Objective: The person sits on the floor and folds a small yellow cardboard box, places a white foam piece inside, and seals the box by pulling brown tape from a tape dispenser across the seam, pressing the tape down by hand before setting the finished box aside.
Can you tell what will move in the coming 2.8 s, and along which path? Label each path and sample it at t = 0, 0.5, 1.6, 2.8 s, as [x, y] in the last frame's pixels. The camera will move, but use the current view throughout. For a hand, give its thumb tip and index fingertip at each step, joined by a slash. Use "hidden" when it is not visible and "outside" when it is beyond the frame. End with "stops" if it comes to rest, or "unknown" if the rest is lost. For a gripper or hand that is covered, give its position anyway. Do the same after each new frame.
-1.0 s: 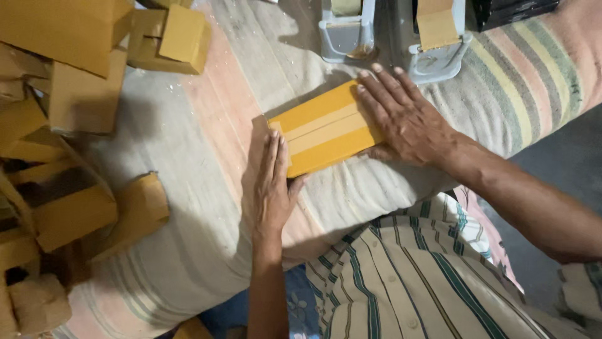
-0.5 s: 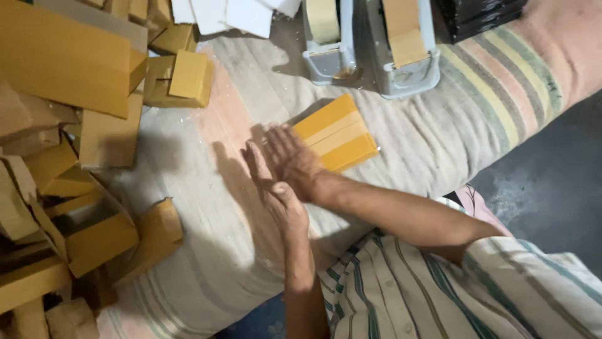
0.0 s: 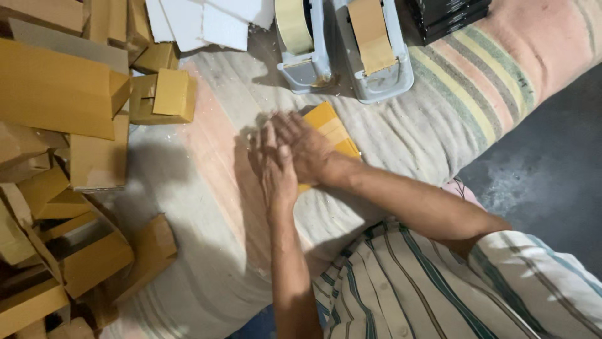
small yellow taped cardboard box: [310, 147] [290, 164] [264, 143] [297, 179]
left hand: [285, 145]/[267, 121] [317, 135]/[297, 101] [208, 209]/[219, 171] [223, 231]/[240, 181]
right hand: [283, 172]/[262, 141] [298, 154]/[289, 112] [319, 117]/[308, 92] [278, 226]/[272, 171]

